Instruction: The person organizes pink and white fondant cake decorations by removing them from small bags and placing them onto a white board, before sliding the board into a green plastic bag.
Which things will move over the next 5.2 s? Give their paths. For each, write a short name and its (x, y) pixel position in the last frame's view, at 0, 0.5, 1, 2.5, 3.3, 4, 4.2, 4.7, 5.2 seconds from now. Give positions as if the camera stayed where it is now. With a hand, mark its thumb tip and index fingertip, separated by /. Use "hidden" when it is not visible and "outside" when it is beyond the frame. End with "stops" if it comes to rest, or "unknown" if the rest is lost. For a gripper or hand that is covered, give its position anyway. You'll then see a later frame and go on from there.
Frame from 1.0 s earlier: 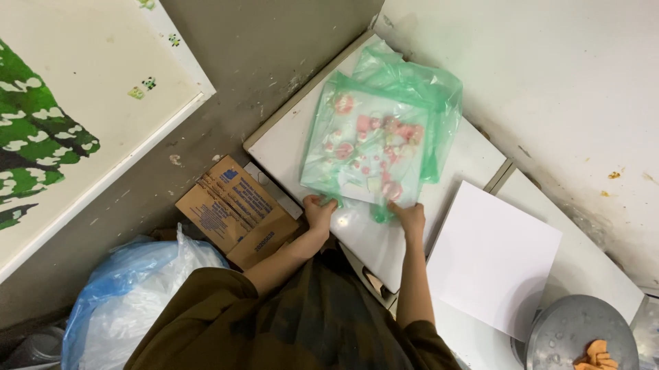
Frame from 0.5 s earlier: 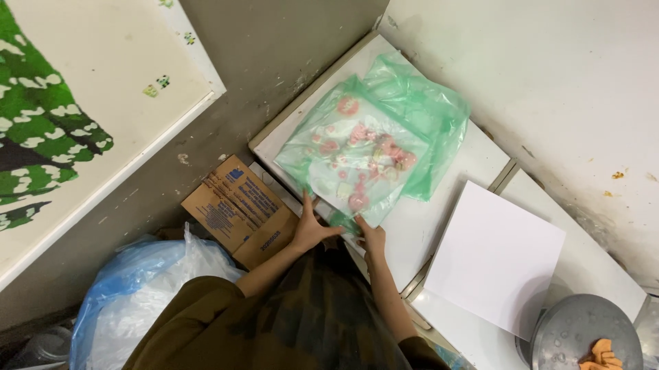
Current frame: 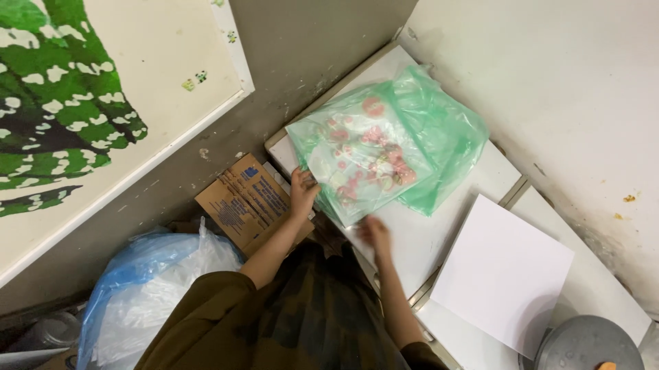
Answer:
white board of pink fondant decorations wrapped in green plastic: (358, 154) (342, 156) (340, 154) (380, 322) (378, 296) (332, 239) (319, 256) (291, 257) (270, 254)
green plastic bag: (438, 134) (438, 134) (438, 134) (438, 134) (438, 134) (438, 134) (438, 134) (438, 134) (384, 138)
left hand: (319, 185)/(303, 165) (290, 167)/(291, 160) (266, 157)/(278, 151) (369, 230)/(375, 236) (330, 246)/(350, 225) (346, 169)/(360, 156) (346, 182)/(354, 183) (309, 182)/(316, 183) (274, 178)/(283, 181)
right hand: (374, 215)/(368, 219) (409, 150)/(413, 154) (409, 141)/(407, 151) outside/(421, 366) (432, 344)/(432, 324) (349, 327)/(342, 304) (340, 345)/(338, 329) (383, 174)/(391, 160) (371, 162)/(364, 154)

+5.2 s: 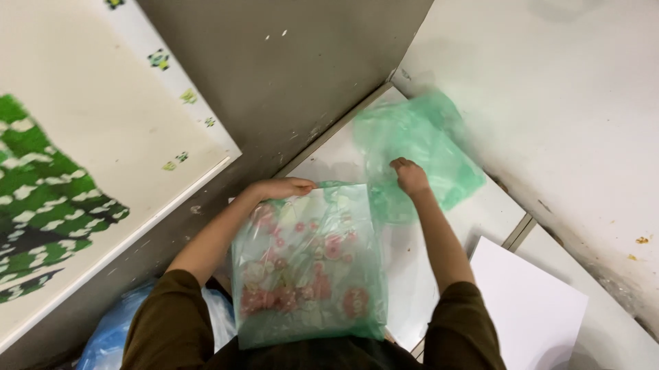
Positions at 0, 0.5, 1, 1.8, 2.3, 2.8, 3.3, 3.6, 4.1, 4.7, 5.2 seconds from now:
white board of pink fondant decorations wrapped in green plastic: (308, 263) (324, 269) (342, 284) (346, 284) (342, 281) (345, 271) (346, 262) (344, 264) (339, 254) (344, 235) (375, 229)
green plastic bag: (417, 152) (374, 177) (383, 188) (391, 197) (381, 194) (363, 196) (350, 198) (352, 202) (357, 241) (362, 229) (388, 232)
left hand: (311, 191)/(318, 194) (340, 198)/(344, 197) (376, 221)/(378, 221) (336, 195)/(338, 189) (317, 184)/(315, 177) (304, 232)/(300, 226) (301, 224)/(308, 219) (300, 223)/(306, 220) (292, 220)/(298, 217) (296, 206)/(302, 205) (315, 201)/(323, 197)
right hand: (400, 174)/(393, 166) (406, 212)/(384, 190) (378, 225)/(379, 218) (367, 212)/(389, 219) (369, 218)/(395, 214) (383, 218)/(394, 212) (407, 215)/(403, 202) (429, 237)/(432, 216) (410, 310)/(422, 288) (407, 326)/(403, 321) (382, 287)/(377, 273)

